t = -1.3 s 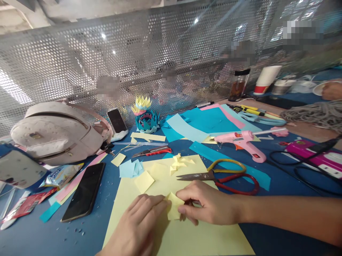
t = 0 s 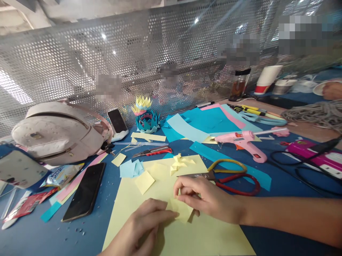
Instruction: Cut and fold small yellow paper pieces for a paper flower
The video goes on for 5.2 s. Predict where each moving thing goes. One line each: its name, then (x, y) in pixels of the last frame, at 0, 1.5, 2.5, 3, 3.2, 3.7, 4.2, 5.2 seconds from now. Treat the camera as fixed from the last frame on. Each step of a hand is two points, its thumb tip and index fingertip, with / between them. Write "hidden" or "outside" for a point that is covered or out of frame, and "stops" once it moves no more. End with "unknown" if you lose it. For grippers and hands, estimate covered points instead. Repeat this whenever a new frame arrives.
small yellow paper square: (181, 210) (177, 210) (181, 218) (182, 218) (181, 218) (181, 218) (181, 222) (182, 223)
left hand: (160, 224)/(180, 216) (151, 213)/(168, 212) (166, 223)/(174, 220) (168, 222)/(173, 219) (166, 224)/(173, 221) (167, 229)/(172, 224) (167, 231)/(173, 223) (167, 232)/(176, 223)
right hand: (176, 197)/(179, 199) (179, 201)/(186, 202) (178, 205)/(181, 209) (180, 200)/(184, 208) (180, 199)/(181, 208) (184, 214)/(193, 211) (179, 214)/(181, 207) (183, 213)/(191, 212)

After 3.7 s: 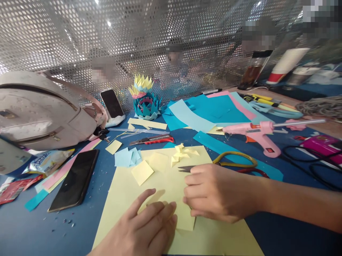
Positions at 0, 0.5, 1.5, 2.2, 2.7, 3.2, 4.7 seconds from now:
small yellow paper square: (184, 215) (184, 219) (186, 222) (187, 224) (186, 224) (183, 227) (183, 214)
left hand: (168, 228)/(173, 220) (168, 231)/(174, 220) (169, 235)/(178, 222) (169, 249)/(182, 229) (169, 237)/(182, 225) (172, 233)/(180, 223) (169, 240)/(176, 216)
right hand: (188, 213)/(198, 208) (181, 209)/(184, 202) (188, 212)/(196, 209) (188, 202)/(187, 205) (184, 204)/(186, 206) (184, 215)/(197, 218) (184, 195)/(186, 199)

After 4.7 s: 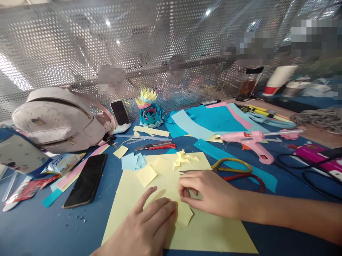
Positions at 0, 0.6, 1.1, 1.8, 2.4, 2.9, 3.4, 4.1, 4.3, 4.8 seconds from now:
left hand: (171, 232)/(177, 213) (171, 225)/(176, 212) (170, 224)/(175, 214) (170, 231)/(176, 214) (165, 229)/(177, 214) (165, 229)/(178, 213) (171, 227)/(178, 215) (168, 226)/(179, 213) stops
right hand: (185, 196)/(186, 199) (183, 198)/(183, 201) (184, 199)/(189, 205) (181, 200)/(186, 198) (183, 196)/(183, 202) (183, 210)/(195, 212) (188, 208)/(183, 199) (180, 191)/(182, 195) (178, 191)/(182, 196) (183, 197)/(180, 200)

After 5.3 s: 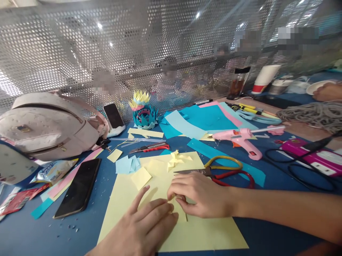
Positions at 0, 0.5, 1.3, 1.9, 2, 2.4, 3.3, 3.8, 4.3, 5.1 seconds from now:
small yellow paper square: (179, 210) (173, 216) (171, 217) (171, 219) (173, 220) (167, 221) (166, 219) stops
left hand: (163, 234)/(177, 217) (161, 221)/(168, 217) (160, 212)/(162, 217) (158, 208)/(160, 205) (160, 210)/(159, 206) (155, 205)/(161, 203) (158, 203)/(163, 205) (157, 200)/(163, 204) (155, 205)/(162, 204) (148, 213)/(162, 214)
right hand: (178, 197)/(172, 201) (177, 210)/(181, 205) (173, 209)/(177, 211) (175, 215)/(175, 219) (175, 216)/(175, 219) (178, 223)/(173, 224) (174, 211)/(169, 209) (174, 211)/(168, 210) (175, 211)/(166, 207) (173, 213)/(166, 207)

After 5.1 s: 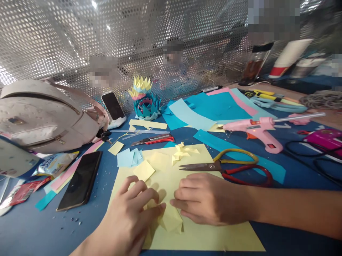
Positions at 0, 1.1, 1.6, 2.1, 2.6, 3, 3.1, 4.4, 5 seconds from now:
small yellow paper square: (170, 218) (172, 222) (173, 222) (171, 221) (170, 223) (172, 222) (176, 216) (179, 210) (178, 199)
left hand: (153, 212)/(167, 213) (165, 201)/(165, 206) (164, 210)/(169, 212) (162, 211)/(162, 216) (164, 250)/(165, 231) (164, 248)/(169, 224) (165, 242)/(169, 220) (172, 245)/(180, 218) (177, 252)/(179, 210)
right hand: (180, 213)/(172, 205) (181, 220)/(176, 211) (183, 219)/(175, 210) (180, 212)/(180, 209) (181, 214)/(174, 207) (182, 212)/(175, 207) (184, 213)/(177, 209) (179, 203)/(176, 202) (176, 184)/(178, 188)

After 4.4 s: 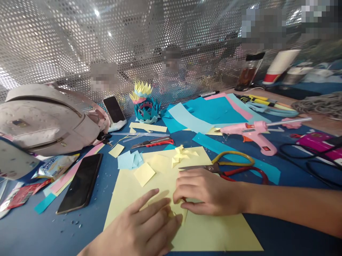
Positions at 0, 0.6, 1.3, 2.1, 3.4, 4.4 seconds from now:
small yellow paper square: (179, 210) (178, 200) (177, 199) (177, 199) (176, 201) (178, 199)
left hand: (173, 244)/(180, 218) (178, 252)/(179, 210) outside/(177, 211) outside/(177, 212) outside/(177, 210) outside/(182, 208)
right hand: (179, 203)/(176, 203) (176, 185)/(178, 189) (178, 187)/(179, 191) (181, 195)/(188, 195) (180, 195)/(179, 197) (182, 196)/(189, 201)

